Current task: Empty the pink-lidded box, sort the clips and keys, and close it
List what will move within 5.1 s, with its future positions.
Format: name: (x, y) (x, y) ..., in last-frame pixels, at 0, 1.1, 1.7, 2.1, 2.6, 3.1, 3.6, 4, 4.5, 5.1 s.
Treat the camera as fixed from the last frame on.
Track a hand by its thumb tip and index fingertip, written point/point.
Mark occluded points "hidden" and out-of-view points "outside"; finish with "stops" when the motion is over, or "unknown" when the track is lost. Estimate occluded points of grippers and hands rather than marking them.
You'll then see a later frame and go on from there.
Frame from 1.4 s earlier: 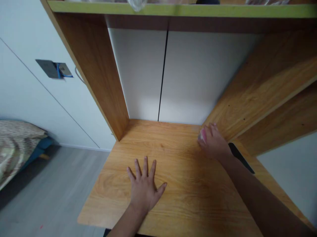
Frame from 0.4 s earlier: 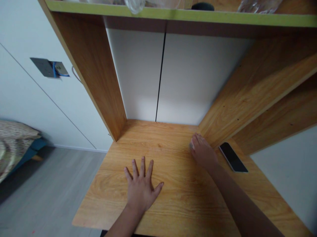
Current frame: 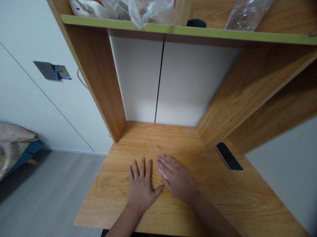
clear plastic box with hinged lid: (163, 171) (153, 191) (154, 196) (153, 197) (154, 200) (156, 209) (159, 202) (159, 197) (158, 201) (158, 202)
pink oval inner tray: hidden (152, 189) (153, 194) (152, 195) (152, 198) (156, 209) (160, 199) (160, 195) (159, 199) (158, 200)
small black ring: hidden hidden hidden hidden hidden (165, 207) (166, 198) (166, 195) (165, 198) (164, 199)
left hand: (161, 185)/(152, 162) (158, 203)/(148, 190) (157, 200)/(149, 193) (151, 194)/(147, 194) (155, 204)/(150, 195) (162, 224)/(157, 191) (161, 221)/(154, 193) (160, 214)/(149, 181) (161, 222)/(154, 191) (161, 222)/(154, 190)
right hand: (167, 176)/(156, 163) (156, 205)/(151, 192) (160, 214)/(152, 199) (156, 216)/(150, 203) (159, 223)/(151, 204) (165, 210)/(163, 200) (163, 209)/(176, 185) (164, 208)/(172, 184) (163, 209)/(170, 187) (163, 210)/(168, 189)

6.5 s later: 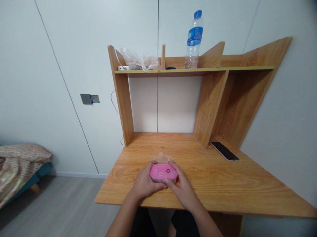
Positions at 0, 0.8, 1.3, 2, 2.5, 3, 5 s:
pink oval inner tray: (163, 171) (163, 172) (163, 170) (165, 169) (159, 164) (136, 162) hidden
small black ring: (168, 170) (168, 171) (168, 170) (170, 169) (164, 163) (139, 161) hidden
left hand: (167, 187)/(159, 165) (166, 187)/(159, 165) (164, 183)/(158, 161) (162, 176)/(160, 162) (153, 167)/(153, 160) (130, 158)/(133, 159) unknown
right hand: (168, 179)/(170, 163) (167, 179)/(170, 163) (169, 177)/(172, 163) (172, 175)/(174, 162) stops

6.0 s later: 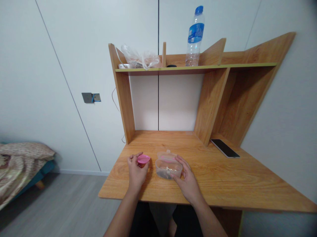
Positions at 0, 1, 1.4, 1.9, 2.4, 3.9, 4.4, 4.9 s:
clear plastic box with hinged lid: (169, 168) (168, 168) (167, 168) (166, 165) hidden (159, 155) (154, 161) (153, 162)
pink oval inner tray: (143, 159) (136, 154) (133, 151) stops
bunch of small metal clips: (169, 170) (169, 171) (167, 170) (166, 168) hidden (158, 158) (157, 159) (155, 159)

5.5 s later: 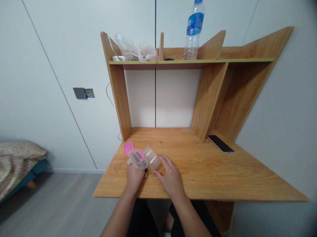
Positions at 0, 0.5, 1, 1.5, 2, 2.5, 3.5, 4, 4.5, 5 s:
clear plastic box with hinged lid: (149, 159) (162, 151) (163, 149) (162, 147) (164, 149) (163, 145) stops
black snap hair clip: hidden (146, 167) (146, 168) (146, 167) (145, 166) (145, 166) (147, 162) (149, 160) (149, 161) (147, 159)
bunch of small metal clips: (145, 173) (145, 174) (145, 175) (145, 174) (144, 175) (141, 169) (138, 161) (138, 159) (138, 156) (139, 156)
left hand: (143, 160)/(143, 161) (141, 161)/(141, 154) (142, 161)/(142, 154) (141, 161)/(142, 154) (139, 161)/(139, 154) (135, 161)/(137, 155) (148, 165)/(149, 168) (146, 163)/(149, 158) (150, 163)/(149, 158) (148, 158)/(149, 157)
right hand: (156, 171)/(156, 156) (171, 158)/(173, 153) (167, 161)/(174, 150) (167, 151)/(164, 147) (176, 154)/(172, 148) (179, 154)/(174, 146) (177, 156)/(172, 155) stops

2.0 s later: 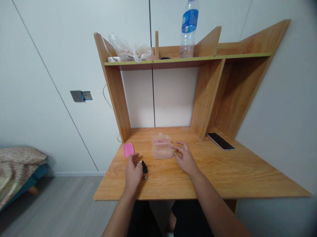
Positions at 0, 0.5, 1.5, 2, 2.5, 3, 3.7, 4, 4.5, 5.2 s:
black snap hair clip: (145, 167) (145, 167) (147, 163) (148, 161) (149, 162) (146, 160) (143, 157) (143, 156) (131, 156) (131, 156)
slim silver hair clip: hidden hidden hidden hidden hidden hidden (154, 174) (154, 174) (153, 175) (159, 160)
bunch of small metal clips: (144, 176) (141, 170) (138, 163) (138, 160) stops
left hand: (138, 162)/(138, 155) (135, 163)/(136, 156) (148, 166)/(149, 169) (145, 164)/(148, 159) (150, 164)/(148, 158) (147, 159)/(149, 157) (141, 158)/(142, 156) (144, 158)/(145, 154) (133, 156)/(129, 153) (133, 156)/(130, 152)
right hand: (176, 154)/(172, 148) (179, 154)/(173, 146) (176, 155)/(171, 155) (177, 155)/(172, 154) (177, 155)/(172, 155) (176, 155)/(172, 156) (176, 156)/(172, 156) (172, 161)/(168, 162) (158, 176)/(157, 177) (162, 162)/(160, 163)

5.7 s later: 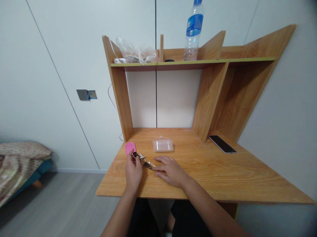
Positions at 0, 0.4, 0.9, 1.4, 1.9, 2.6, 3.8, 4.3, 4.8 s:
black snap hair clip: (135, 155) (143, 157) (144, 157) (142, 154) (148, 155) (154, 153) (159, 161) (156, 155) (152, 154)
black snap hair clip: (148, 166) (151, 172) (155, 173) (158, 159) (160, 154) (163, 152) (162, 158) (164, 154) (161, 161)
left hand: (138, 156)/(135, 150) (145, 156)/(144, 153) (144, 156)/(146, 153) (144, 155)/(144, 151) (154, 164)/(154, 155) (153, 162)/(157, 158) (159, 168)/(160, 167) (154, 162)/(154, 166) (151, 160)/(151, 163)
right hand: (156, 175)/(152, 170) (158, 177)/(157, 173) (160, 173)/(160, 172) (166, 164)/(159, 164) (165, 164)/(158, 160) (163, 162)/(161, 159) (164, 163)/(161, 163) stops

